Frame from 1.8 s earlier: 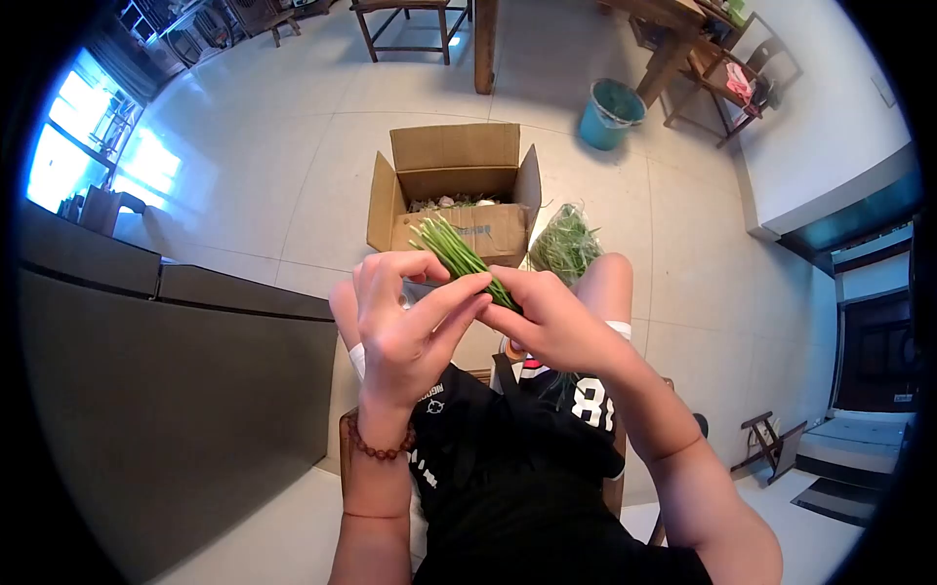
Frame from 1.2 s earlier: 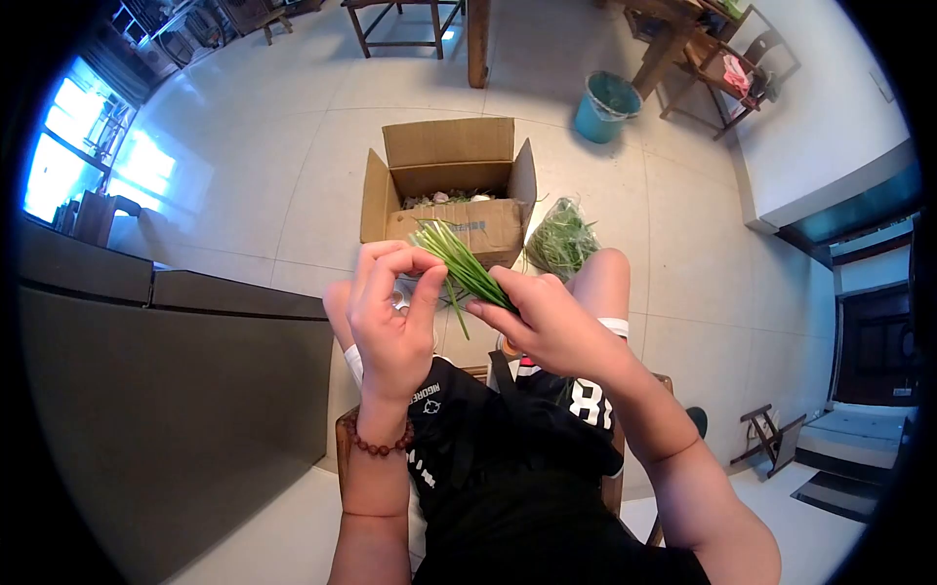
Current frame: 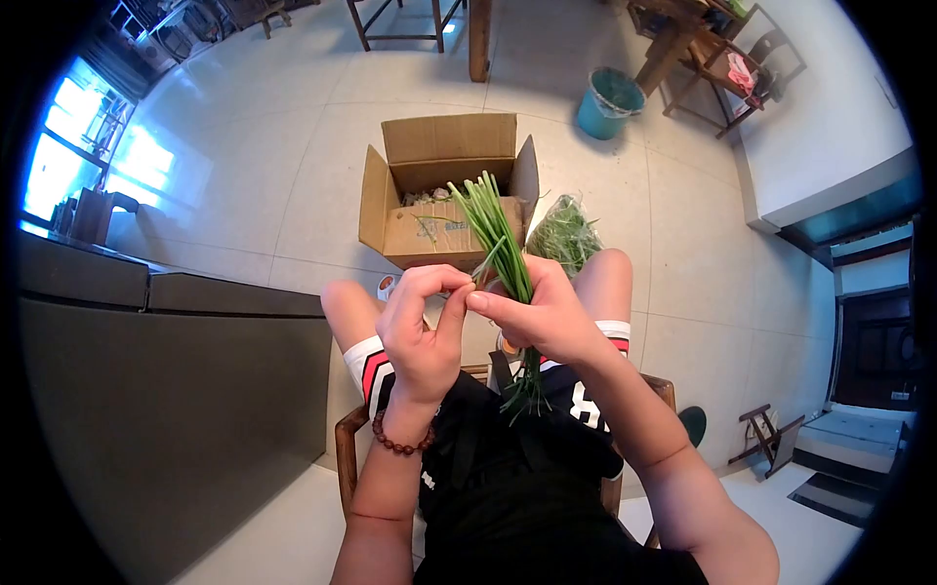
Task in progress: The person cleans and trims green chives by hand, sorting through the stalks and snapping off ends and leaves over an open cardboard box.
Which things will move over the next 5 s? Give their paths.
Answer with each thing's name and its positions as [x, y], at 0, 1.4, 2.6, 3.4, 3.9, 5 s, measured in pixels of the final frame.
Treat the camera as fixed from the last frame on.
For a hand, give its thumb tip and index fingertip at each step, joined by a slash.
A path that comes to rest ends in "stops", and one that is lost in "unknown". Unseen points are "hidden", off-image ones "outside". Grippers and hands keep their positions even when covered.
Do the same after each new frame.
bunch of green chives: [512, 271] [440, 166] [456, 148] [431, 143] [452, 137] [455, 130]
small bunch of green chives: hidden hidden hidden hidden [408, 155] [419, 172]
left hand: [467, 287]/[455, 285] [411, 175]/[415, 174] [418, 142]/[430, 145] [407, 139]/[409, 141] [397, 141]/[405, 141] [422, 150]/[430, 155]
right hand: [473, 297]/[476, 289] [425, 174]/[430, 175] [444, 160]/[447, 159] [426, 147]/[426, 163] [442, 139]/[444, 152] [439, 135]/[442, 140]

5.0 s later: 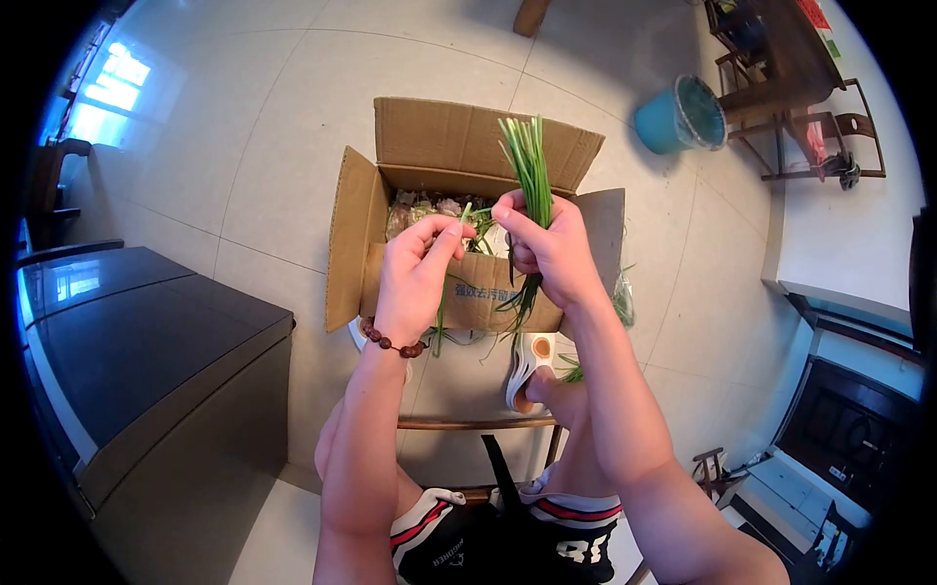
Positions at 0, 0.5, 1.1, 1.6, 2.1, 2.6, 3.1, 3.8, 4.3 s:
bunch of green chives: [537, 205] [538, 208] [501, 222] [472, 248] [474, 230] [476, 227] [481, 220] [483, 223] [489, 216]
small bunch of green chives: [445, 273] [425, 292] [429, 299] stops
left hand: [457, 227]/[471, 234] [420, 212]/[430, 230] [409, 209]/[426, 202] [382, 196]/[407, 225] [440, 209]/[437, 200] [442, 209]/[450, 215] [430, 208]/[439, 213] [441, 206]/[446, 201] [442, 214]/[446, 210]
right hand: [501, 209]/[503, 214] [510, 201]/[501, 212] [474, 227]/[466, 235] [456, 268]/[460, 260] [463, 243]/[472, 246] [477, 221]/[461, 248] [483, 217]/[466, 232] [487, 212]/[466, 229] [479, 213]/[461, 218]

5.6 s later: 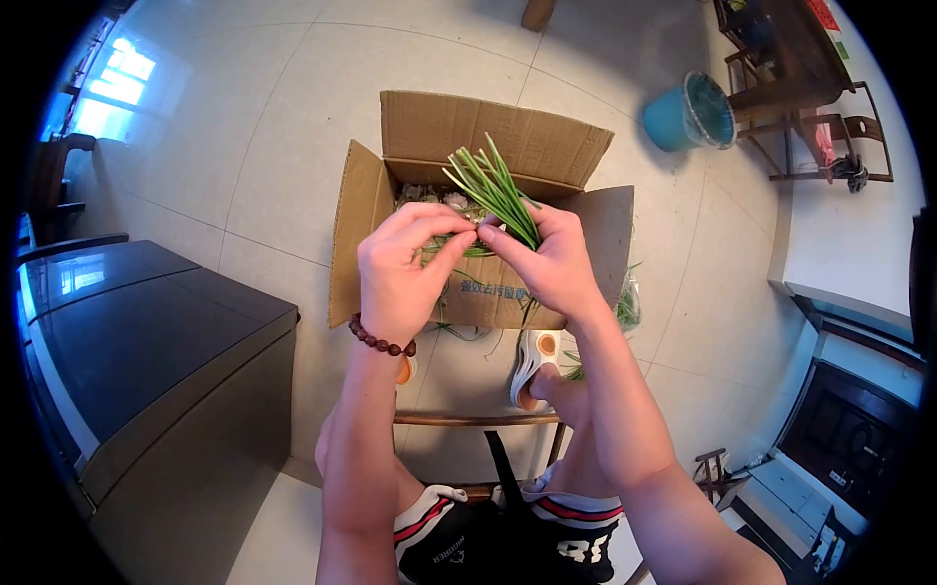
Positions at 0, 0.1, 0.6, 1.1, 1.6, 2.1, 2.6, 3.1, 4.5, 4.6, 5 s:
bunch of green chives: [517, 222] [517, 222] [517, 222] [529, 208] [519, 211] [519, 209] [539, 206] [528, 208] [510, 214] [509, 214] [502, 219]
small bunch of green chives: [436, 252] [434, 249] [402, 286] [435, 303] [433, 302] [433, 306] [404, 292] [446, 299] [429, 291] [429, 289] [437, 296]
left hand: [464, 237]/[464, 224] [456, 234]/[457, 222] [412, 207]/[407, 203] [447, 207]/[460, 205] [442, 208]/[449, 197] [451, 213]/[455, 211] [385, 195]/[386, 191] [464, 212]/[473, 208] [416, 193]/[438, 193] [407, 193]/[427, 191] [433, 199]/[452, 204]
right hand: [487, 234]/[481, 211] [489, 231]/[483, 208] [490, 231]/[489, 212] [506, 204]/[503, 211] [489, 212]/[487, 214] [499, 202]/[495, 209] [519, 199]/[513, 210] [510, 201]/[502, 211] [495, 208]/[497, 226] [488, 213]/[489, 226] [476, 227]/[471, 219]

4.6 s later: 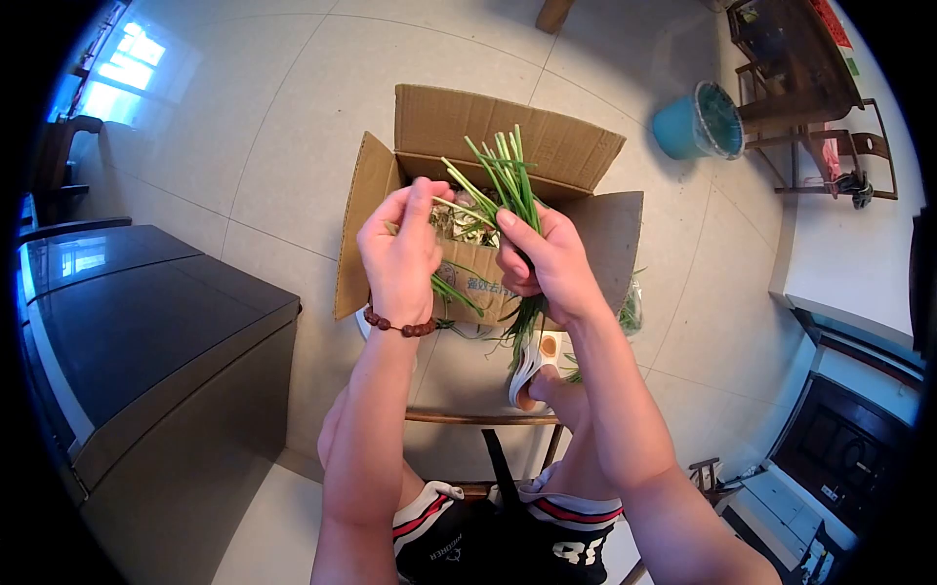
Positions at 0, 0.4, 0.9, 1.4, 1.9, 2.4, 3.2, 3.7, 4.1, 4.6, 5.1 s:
bunch of green chives: [524, 214] [517, 218] [508, 221] [512, 221] [511, 221] [503, 231] [509, 232] [558, 213] [501, 231] [509, 225] [517, 226]
small bunch of green chives: [441, 285] [449, 292] [453, 289] [446, 283] [451, 289] [447, 281] [431, 256] [412, 260] [447, 293] [432, 290] [409, 263]
left hand: [424, 187]/[442, 187] [450, 195]/[467, 200] [429, 192]/[452, 196] [406, 191]/[428, 185] [428, 191]/[448, 187] [396, 186]/[424, 196] [360, 186]/[382, 201] [319, 187]/[333, 203] [461, 199]/[467, 202] [443, 199]/[449, 187] [411, 191]/[410, 181]
right hand: [504, 212]/[504, 224] [491, 225]/[486, 216] [488, 222]/[468, 213] [492, 222]/[478, 229] [486, 228]/[477, 222] [483, 233]/[477, 247] [490, 243]/[487, 254] [539, 212]/[530, 222] [487, 237]/[477, 261] [488, 225]/[475, 248] [495, 227]/[484, 251]

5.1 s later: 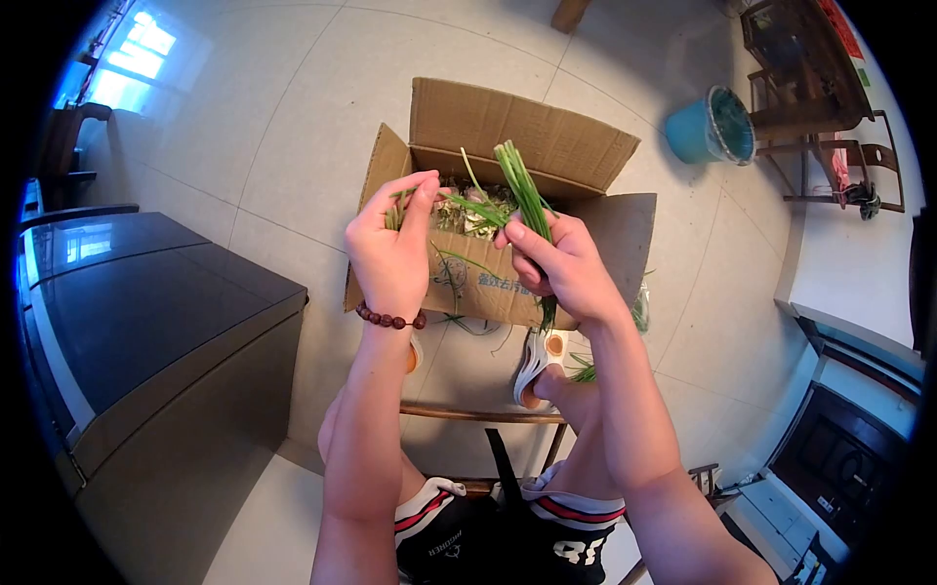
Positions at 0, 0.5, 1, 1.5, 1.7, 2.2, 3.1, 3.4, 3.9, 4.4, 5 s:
bunch of green chives: [534, 222] [544, 219] [535, 221] [520, 234] [518, 238] [516, 242] [505, 246] [521, 237] [514, 237] [510, 225] [536, 221]
small bunch of green chives: [425, 256] [444, 278] [435, 272] [425, 262] [415, 253] [420, 256] [442, 266] [416, 251] [446, 289] [448, 281] [428, 264]
left hand: [430, 183]/[428, 173] [457, 187]/[470, 184] [402, 175]/[416, 168] [360, 173]/[380, 195] [347, 176]/[366, 210] [346, 173]/[378, 197] [408, 172]/[422, 211] [348, 180]/[366, 213] [405, 171]/[424, 213] [454, 183]/[462, 201] [383, 170]/[403, 166]
right hand: [513, 222]/[501, 246] [524, 215]/[509, 235] [512, 222]/[520, 251] [500, 242]/[508, 270] [500, 251]/[506, 276] [496, 255]/[503, 277] [486, 260]/[479, 277] [501, 248]/[490, 273] [500, 246]/[483, 280] [497, 229]/[475, 260] [517, 224]/[507, 246]

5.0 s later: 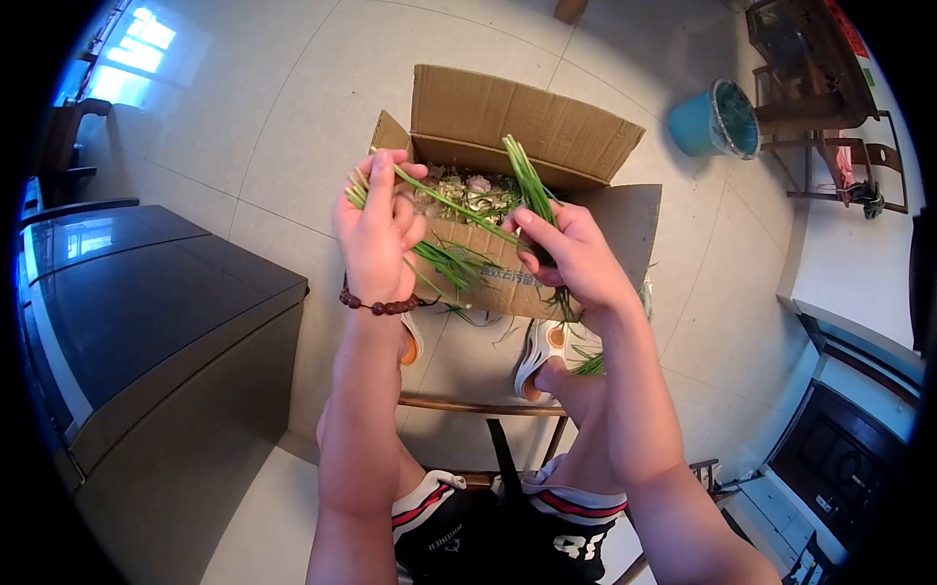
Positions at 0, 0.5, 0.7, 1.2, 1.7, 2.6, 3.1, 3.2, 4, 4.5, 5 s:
bunch of green chives: [540, 209] [586, 195] [594, 191] [536, 217] [610, 198] [524, 219] [504, 225] [498, 230] [517, 212] [532, 211] [540, 204]
small bunch of green chives: [429, 253] [431, 261] [438, 266] [451, 272] [458, 270] [461, 270] [455, 269] stops
left hand: [382, 156]/[403, 152] [418, 165]/[429, 174] [437, 171]/[445, 184] [478, 185]/[476, 203] [488, 202]/[493, 214] [442, 169]/[455, 178] [420, 167]/[439, 201] [413, 168]/[435, 203] [460, 178]/[460, 180] [458, 174]/[465, 173] [444, 168]/[457, 183]
right hand: [521, 212]/[510, 234] [569, 178]/[559, 199] [573, 178]/[563, 197] [491, 233]/[503, 235] [577, 172]/[571, 174] [481, 243]/[486, 237] [469, 256]/[478, 250] [463, 259]/[472, 255] [497, 214]/[493, 219] [507, 205]/[492, 218] [521, 194]/[504, 209]

